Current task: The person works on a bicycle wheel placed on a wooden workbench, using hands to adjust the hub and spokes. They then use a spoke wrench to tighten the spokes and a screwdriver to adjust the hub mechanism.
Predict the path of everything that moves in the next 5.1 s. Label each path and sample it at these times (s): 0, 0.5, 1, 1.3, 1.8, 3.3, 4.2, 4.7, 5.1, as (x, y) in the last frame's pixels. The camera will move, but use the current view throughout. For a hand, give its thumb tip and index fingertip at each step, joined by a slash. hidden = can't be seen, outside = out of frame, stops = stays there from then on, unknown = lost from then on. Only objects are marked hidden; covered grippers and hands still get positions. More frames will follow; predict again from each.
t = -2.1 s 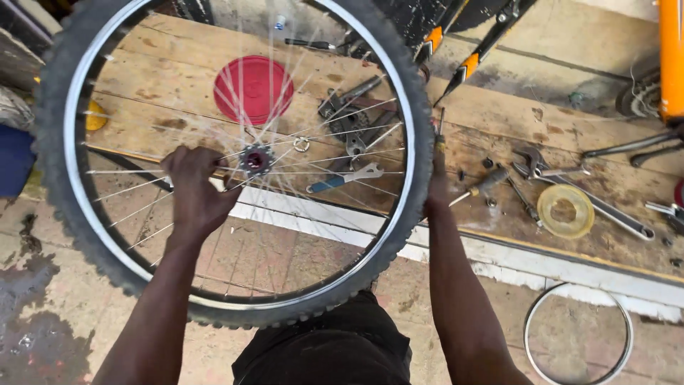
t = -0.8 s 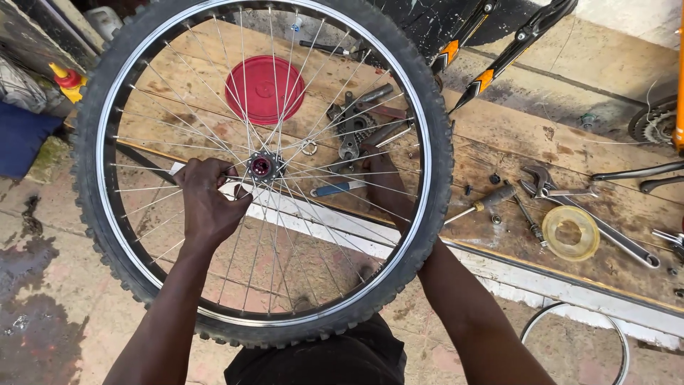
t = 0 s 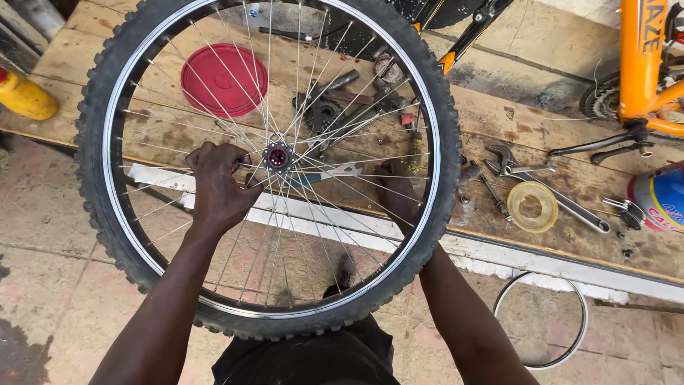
bicycle wheel with knobby tire: (273, 157) (266, 156) (333, 164) (364, 178) (362, 181) (362, 181) (364, 180) (359, 187) (332, 174)
left hand: (251, 182)/(249, 167) (245, 183)/(242, 169) (310, 183)/(313, 165) (343, 189)/(349, 174) (342, 193)/(348, 179) (342, 189)/(346, 178) (346, 196)/(353, 159) (387, 215)/(352, 181) (352, 202)/(325, 170)
right hand: (404, 167)/(400, 167) (427, 176)/(425, 174) (501, 202)/(502, 203) (409, 194)/(413, 186) (354, 214)/(376, 187) (360, 209)/(383, 181) (456, 218)/(460, 216) (493, 262)/(485, 275) (476, 297)/(469, 288)

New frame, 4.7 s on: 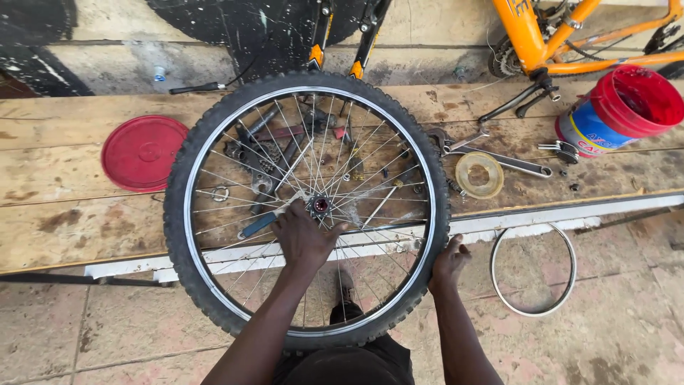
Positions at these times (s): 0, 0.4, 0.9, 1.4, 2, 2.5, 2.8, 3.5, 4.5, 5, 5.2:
bicycle wheel with knobby tire: (312, 210) (280, 206) (238, 212) (259, 214) (272, 215) (269, 215) (268, 214) (269, 213) (275, 207) stops
left hand: (347, 228)/(304, 206) (309, 227)/(274, 205) (263, 237)/(240, 207) (276, 232)/(262, 203) (282, 236)/(265, 203) (276, 235)/(265, 202) (274, 234)/(265, 204) (277, 235)/(265, 204) (395, 241)/(395, 222) (411, 235)/(411, 229) (401, 240)/(401, 234)
right hand: (460, 236)/(459, 250) (454, 274)/(448, 267) (443, 220)/(453, 201) (431, 211)/(435, 195) (345, 206)/(348, 191) (285, 229)/(270, 205) (284, 230)/(271, 208) (277, 233)/(275, 213) (473, 188)/(484, 178) (463, 197)/(476, 195) (451, 197)/(468, 193)

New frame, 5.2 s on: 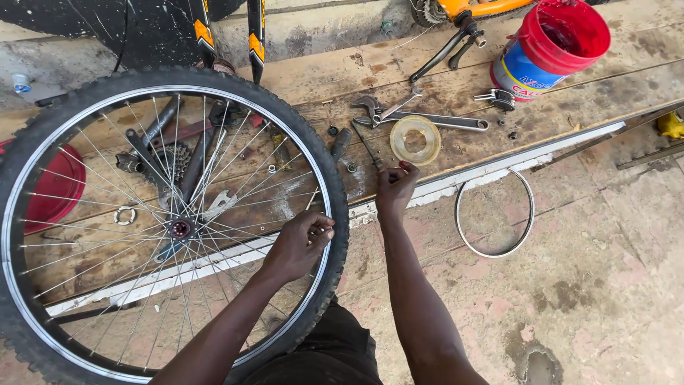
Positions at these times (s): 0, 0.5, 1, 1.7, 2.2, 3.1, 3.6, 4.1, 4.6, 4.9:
dark metal hub axle: (369, 148) (352, 131) (357, 139) (363, 149) stops
left hand: (329, 234)/(330, 227) (295, 257)/(299, 249) (285, 262)/(289, 253) (171, 233)/(167, 220) (190, 248)/(167, 220) (189, 250)/(167, 220) (189, 249)/(168, 220) stops
right hand: (386, 172)/(402, 165) (352, 138)/(352, 124) (340, 130)/(336, 131) (199, 231)/(187, 218) (196, 234)/(181, 232) (213, 254)/(189, 236) (203, 246)/(180, 230) (195, 247)/(177, 224) (192, 246)/(175, 229) (197, 248)/(184, 230)

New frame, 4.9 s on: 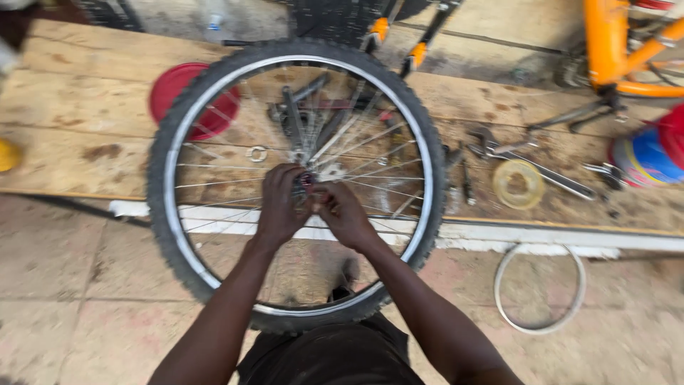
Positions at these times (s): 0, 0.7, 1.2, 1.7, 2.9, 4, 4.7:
bicycle wheel with knobby tire: (300, 183) (302, 185) (311, 178) (313, 175) (301, 183) (287, 175) (284, 174)
left hand: (310, 199)/(305, 171) (337, 212)/(329, 173) (465, 200)/(479, 177) (448, 192)/(459, 180) (287, 215)/(289, 177) (272, 188)/(289, 158) (271, 187)/(288, 156)
right hand: (316, 204)/(312, 184) (493, 212)/(497, 196) (484, 197)/(486, 183) (495, 188)/(496, 176) (330, 186)/(327, 180) (317, 173)/(316, 164) (290, 202)/(288, 174)

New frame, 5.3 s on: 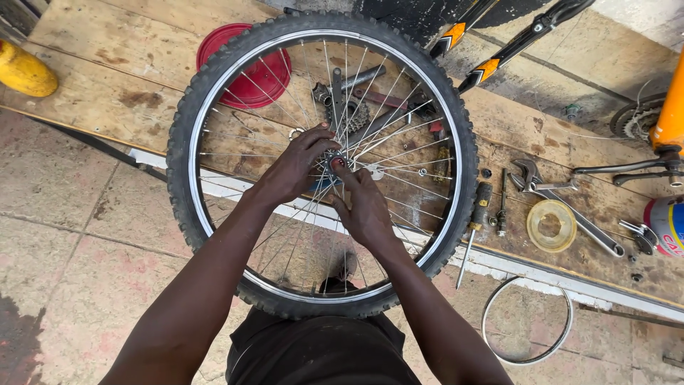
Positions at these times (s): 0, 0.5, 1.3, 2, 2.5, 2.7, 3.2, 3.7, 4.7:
left hand: (314, 173)/(340, 148) (314, 174)/(340, 148) (317, 176)/(340, 147) (519, 194)/(526, 178) (508, 200)/(500, 187) (524, 185)/(513, 182) (505, 192)/(512, 188) (521, 180)/(534, 179) (340, 182)/(337, 157)
right hand: (335, 197)/(335, 166) (351, 182)/(349, 160) (343, 189)/(341, 174) (524, 209)/(530, 200) (517, 210)/(521, 197) (513, 208)/(516, 193) (514, 211)/(512, 208) (540, 213)/(543, 206) (343, 169)/(343, 161)

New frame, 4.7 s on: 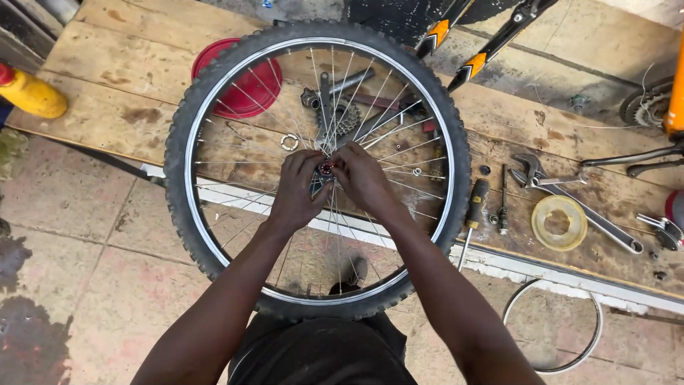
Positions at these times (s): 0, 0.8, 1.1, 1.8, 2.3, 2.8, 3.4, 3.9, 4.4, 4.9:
bicycle wheel with knobby tire: (322, 169) (319, 168) (320, 168) (320, 168) (320, 169) (321, 171) (320, 172) (312, 169) (311, 169) (296, 124)
screwdriver with black and yellow handle: (471, 224) (471, 224) (471, 224) (471, 224) (471, 224) (471, 224) (471, 224) (471, 224) (471, 224) (473, 240)
left hand: (331, 183)/(326, 159) (329, 183)/(324, 157) (326, 190)/(323, 158) (325, 191)/(320, 153) (321, 199)/(324, 158) (319, 203)/(323, 161) (314, 202)/(319, 160) (312, 204)/(296, 174) (316, 194)/(305, 181) (258, 147)/(244, 140)
right hand: (333, 170)/(333, 163) (342, 184)/(328, 171) (342, 188)/(331, 174) (346, 198)/(322, 168) (342, 201)/(325, 175) (344, 196)/(328, 169) (351, 177)/(335, 157) (398, 225)/(409, 199) (469, 273)/(482, 277) (481, 275)/(493, 273)

